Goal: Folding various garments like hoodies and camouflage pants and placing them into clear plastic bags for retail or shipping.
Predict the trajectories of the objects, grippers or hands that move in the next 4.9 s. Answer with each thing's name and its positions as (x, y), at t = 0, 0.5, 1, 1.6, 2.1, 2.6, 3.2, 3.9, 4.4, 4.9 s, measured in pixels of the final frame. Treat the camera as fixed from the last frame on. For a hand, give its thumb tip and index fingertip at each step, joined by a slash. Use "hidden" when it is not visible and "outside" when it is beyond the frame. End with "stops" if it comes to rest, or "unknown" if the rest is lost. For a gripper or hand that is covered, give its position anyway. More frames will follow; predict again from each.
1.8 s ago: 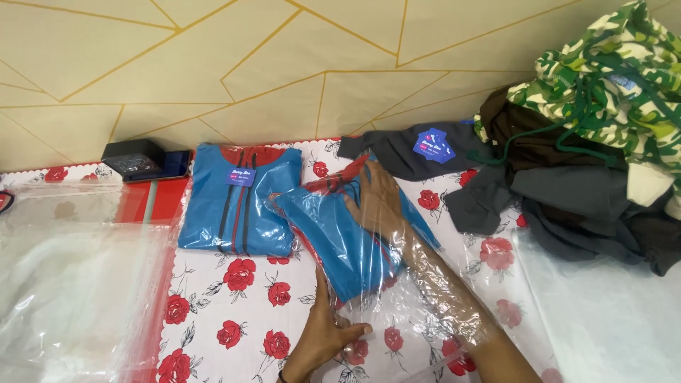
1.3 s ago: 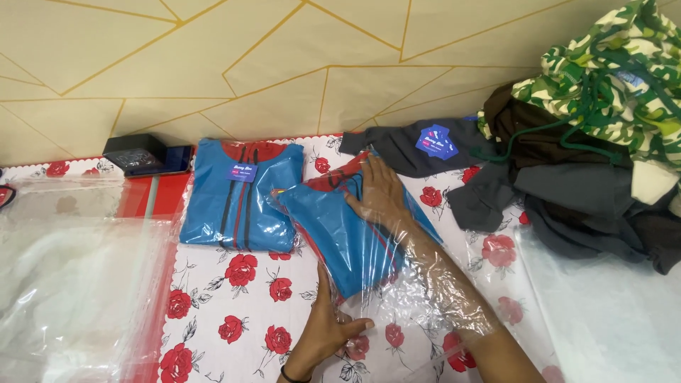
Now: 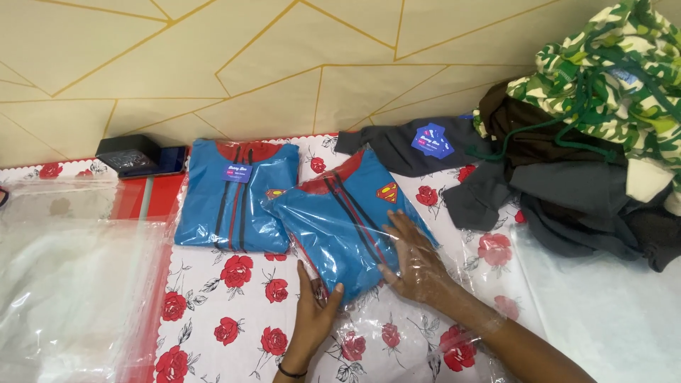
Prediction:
blue Superman hoodie in clear plastic bag: (349, 221) (351, 217) (353, 218) (352, 218) (351, 216) (351, 218) (349, 219) (350, 217) (350, 184) (352, 183)
left hand: (340, 285)/(298, 262) (350, 275)/(306, 236) (338, 274)/(304, 238) (335, 271)/(310, 239) (354, 287)/(315, 246) (338, 273)/(318, 245) (326, 265)/(311, 245) (333, 252)/(303, 229) (314, 207)/(297, 177) (363, 188)/(355, 161)
right hand: (379, 264)/(383, 226) (358, 280)/(342, 247) (364, 273)/(359, 238) (390, 295)/(376, 265) (388, 275)/(359, 261) (436, 316)/(403, 297) (492, 341)/(468, 330) (411, 217)/(417, 202) (402, 205)/(408, 196) (434, 166)/(435, 154)

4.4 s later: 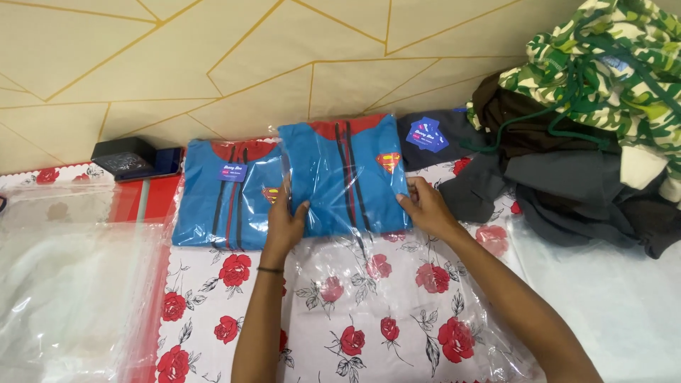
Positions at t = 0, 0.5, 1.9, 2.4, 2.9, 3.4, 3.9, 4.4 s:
blue brand label card: (426, 135) (426, 135) (412, 161) (393, 232) (390, 278) (369, 303) (353, 250) (371, 211)
left hand: (309, 202)/(291, 173) (357, 182)/(348, 156) (394, 169)/(394, 157) (360, 312)/(348, 275) (338, 289)/(338, 286) (337, 273)/(336, 263) (340, 271)/(337, 265) (336, 285)/(329, 267)
right hand: (397, 198)/(402, 189) (428, 159)/(429, 146) (424, 170)/(426, 151) (413, 237)/(407, 218) (412, 282)/(401, 265) (387, 313)/(378, 304) (362, 312)/(353, 270) (379, 270)/(378, 220)

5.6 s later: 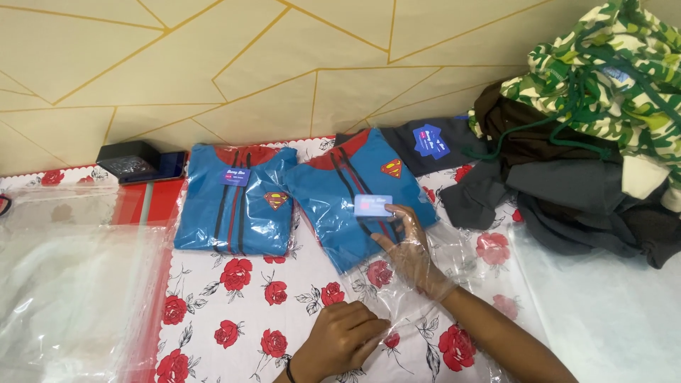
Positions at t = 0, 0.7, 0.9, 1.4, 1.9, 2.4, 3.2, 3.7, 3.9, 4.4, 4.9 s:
blue brand label card: (372, 205) (360, 195) (360, 192) (360, 194) (361, 194) (361, 194) (351, 175) stops
left hand: (387, 330)/(387, 327) (384, 335)/(386, 328) (384, 336)/(387, 329) (387, 335)/(389, 328) (396, 368)/(390, 334) (341, 267)/(328, 259) (347, 269)/(327, 260) (346, 270)/(327, 260) (346, 270)/(327, 260) (347, 270)/(327, 261) (348, 270)/(336, 281)
right hand: (373, 236)/(387, 207) (363, 228)/(369, 198) (363, 227)/(369, 190) (379, 223)/(380, 216) (364, 240)/(365, 205) (349, 235)/(353, 198) (341, 218)/(348, 183) (338, 213)/(346, 181) (339, 212)/(347, 182) (343, 217)/(349, 187) (384, 274)/(374, 249)

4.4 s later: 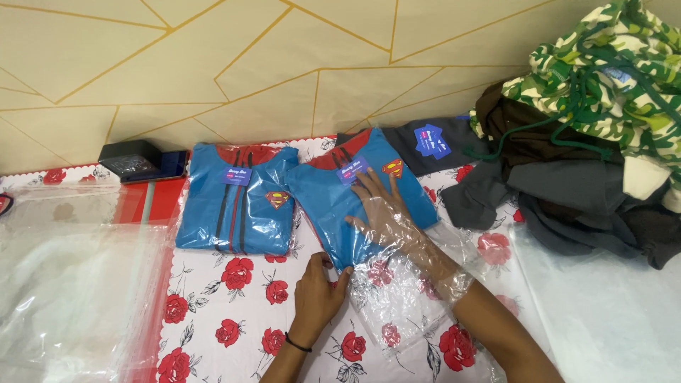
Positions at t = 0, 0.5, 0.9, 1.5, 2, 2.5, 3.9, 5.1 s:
blue Superman hoodie in clear plastic bag: (361, 200) (362, 199) (361, 198) (361, 199) (360, 201) (366, 201) (364, 191) (361, 219)
left hand: (349, 269)/(329, 260) (351, 270)/(338, 281) (344, 273)/(337, 284) (351, 270)/(335, 277) (335, 262)/(314, 248) (321, 258)/(304, 227) (302, 226)/(293, 204) (314, 283)/(303, 262)
right hand: (345, 217)/(351, 187) (386, 274)/(376, 249) (462, 331)/(475, 339) (455, 219)/(455, 199) (423, 235)/(425, 219) (436, 227)/(430, 199) (433, 193)/(429, 175) (430, 257)/(427, 243)

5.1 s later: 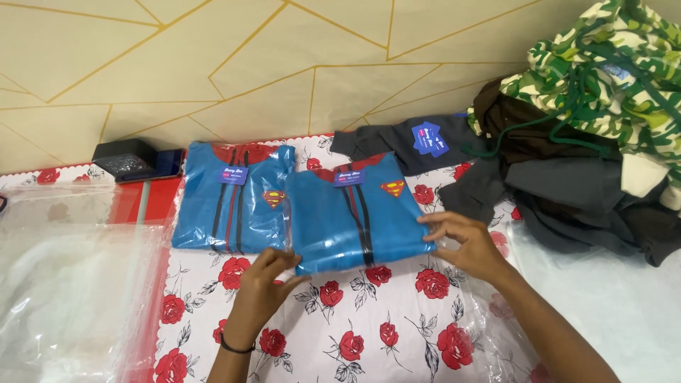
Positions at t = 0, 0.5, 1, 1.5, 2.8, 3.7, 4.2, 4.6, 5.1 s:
left hand: (310, 281)/(299, 261) (305, 258)/(299, 246) (336, 207)/(322, 178) (343, 209)/(328, 183) unknown
right hand: (426, 254)/(424, 240) (414, 250)/(418, 216) (354, 216)/(362, 176) (353, 218)/(358, 182) (359, 215)/(357, 184) stops

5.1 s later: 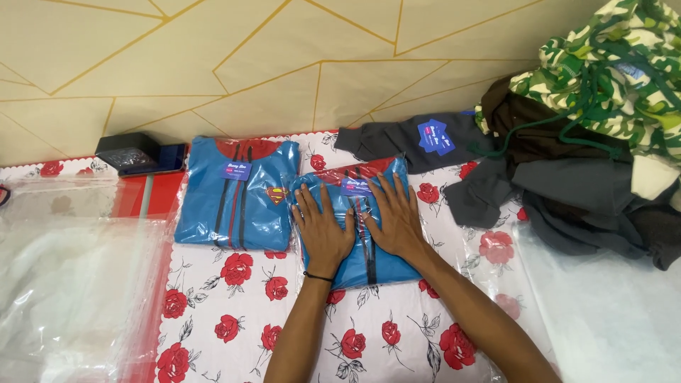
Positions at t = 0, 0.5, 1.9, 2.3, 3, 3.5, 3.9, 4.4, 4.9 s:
blue Superman hoodie in clear plastic bag: (359, 226) (360, 225) (361, 226) (361, 228) (286, 196) (231, 178) (233, 182) (226, 186) (232, 187)
blue brand label card: (355, 186) (355, 186) (359, 185) (359, 187) (289, 158) (236, 140) (237, 142) (233, 145) (233, 145)
left hand: (351, 210)/(323, 185) (352, 210)/(323, 186) (314, 252)/(301, 259) (308, 250)/(295, 240) (233, 224)/(221, 207) (166, 194)/(161, 179) (171, 197)/(160, 188) (184, 179)/(162, 155) (226, 167)/(214, 148)
right hand: (364, 213)/(367, 182) (364, 216)/(368, 183) (415, 234)/(423, 232) (414, 237)/(420, 210) (347, 211)/(351, 178) (286, 193)/(297, 164) (274, 199)/(297, 167) (248, 185)/(264, 141) (235, 185)/(236, 149)

